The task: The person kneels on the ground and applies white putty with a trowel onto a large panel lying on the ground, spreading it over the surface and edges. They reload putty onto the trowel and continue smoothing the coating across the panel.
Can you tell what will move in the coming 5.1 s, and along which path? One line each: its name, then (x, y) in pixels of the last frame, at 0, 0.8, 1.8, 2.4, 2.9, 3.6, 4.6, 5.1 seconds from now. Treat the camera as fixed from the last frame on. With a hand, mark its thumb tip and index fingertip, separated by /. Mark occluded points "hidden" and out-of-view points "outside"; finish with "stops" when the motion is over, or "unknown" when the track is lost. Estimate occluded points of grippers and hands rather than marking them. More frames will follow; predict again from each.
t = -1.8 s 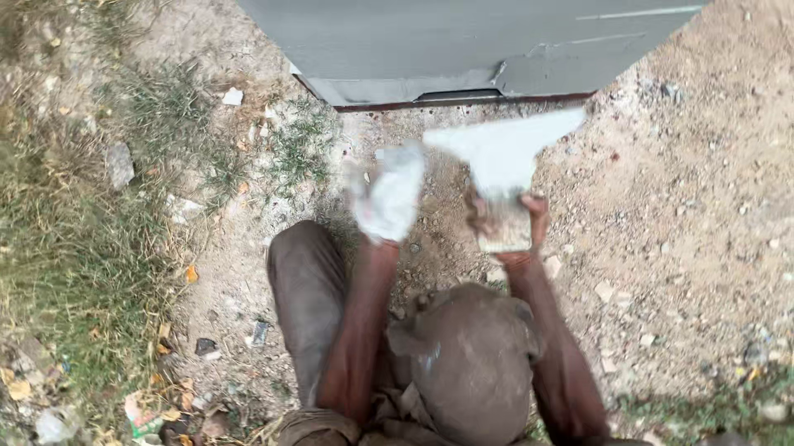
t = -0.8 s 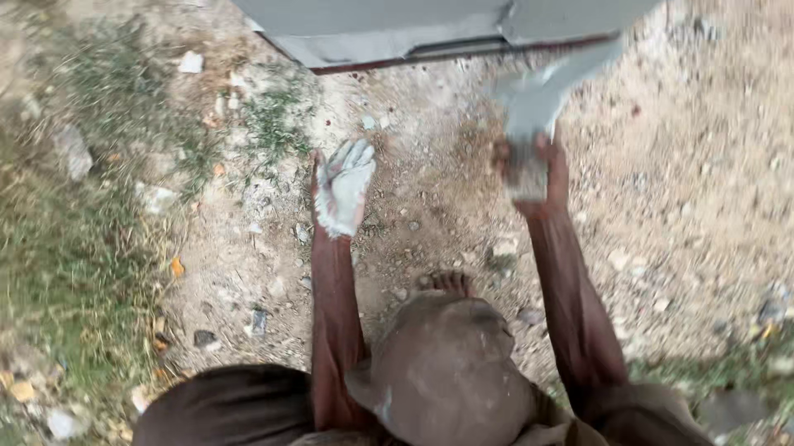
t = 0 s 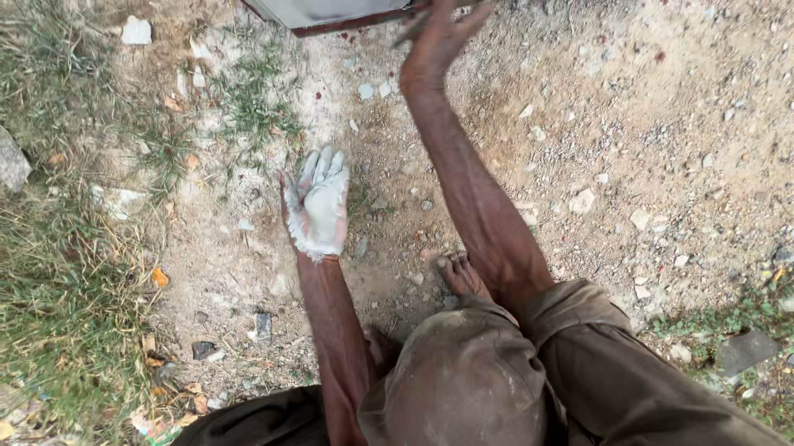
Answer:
wide putty-covered trowel: hidden (540, 34) (483, 119) (462, 105) (460, 154) (404, 52) (378, 80) (363, 27)
left hand: (283, 180)/(315, 148) (290, 156)/(323, 129) (346, 151)/(383, 84) (351, 76)/(402, 62) (337, 128)/(346, 89) (279, 179)/(310, 148) (257, 191)/(284, 160) (265, 194)/(287, 159)

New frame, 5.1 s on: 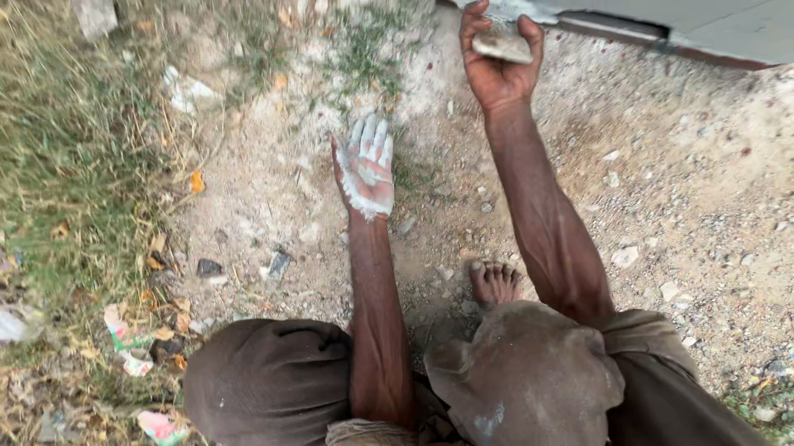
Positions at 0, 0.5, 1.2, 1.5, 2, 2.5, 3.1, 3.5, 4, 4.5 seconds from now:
wide putty-covered trowel: (502, 22) (491, 89) (487, 118) (486, 129) (483, 146) (512, 158) (544, 88) (545, 43) (570, 164) (503, 150)
left hand: (332, 143)/(360, 119) (337, 138)/(362, 112) (344, 139)/(367, 116) (340, 131)/(366, 106) (394, 101)/(428, 89) (391, 88)/(484, 48) (360, 107)/(398, 93) (354, 117)/(392, 99) (412, 114)/(468, 108) (369, 75)/(418, 52)
right hand: (528, 3)/outside (522, 99)/(493, 98) unknown

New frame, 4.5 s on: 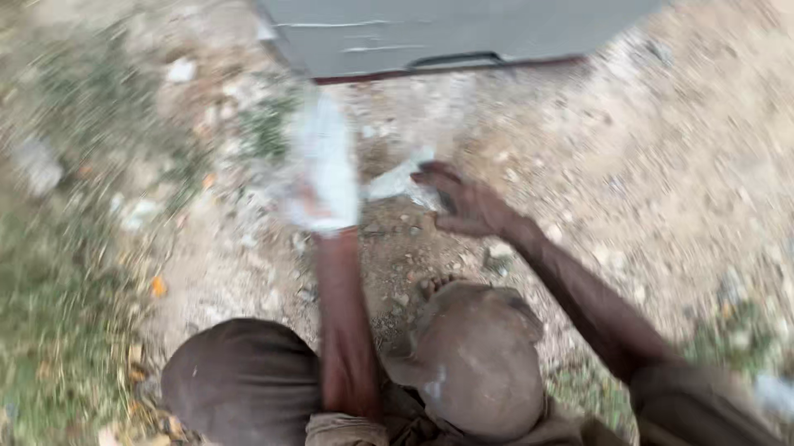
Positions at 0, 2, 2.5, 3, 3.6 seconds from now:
wide putty-covered trowel: (407, 181) hidden hidden hidden (524, 139)
left hand: (272, 156)/(308, 127) (305, 173)/(328, 135) (298, 183)/(323, 148) (291, 189)/(321, 158) (401, 137)/(453, 124)

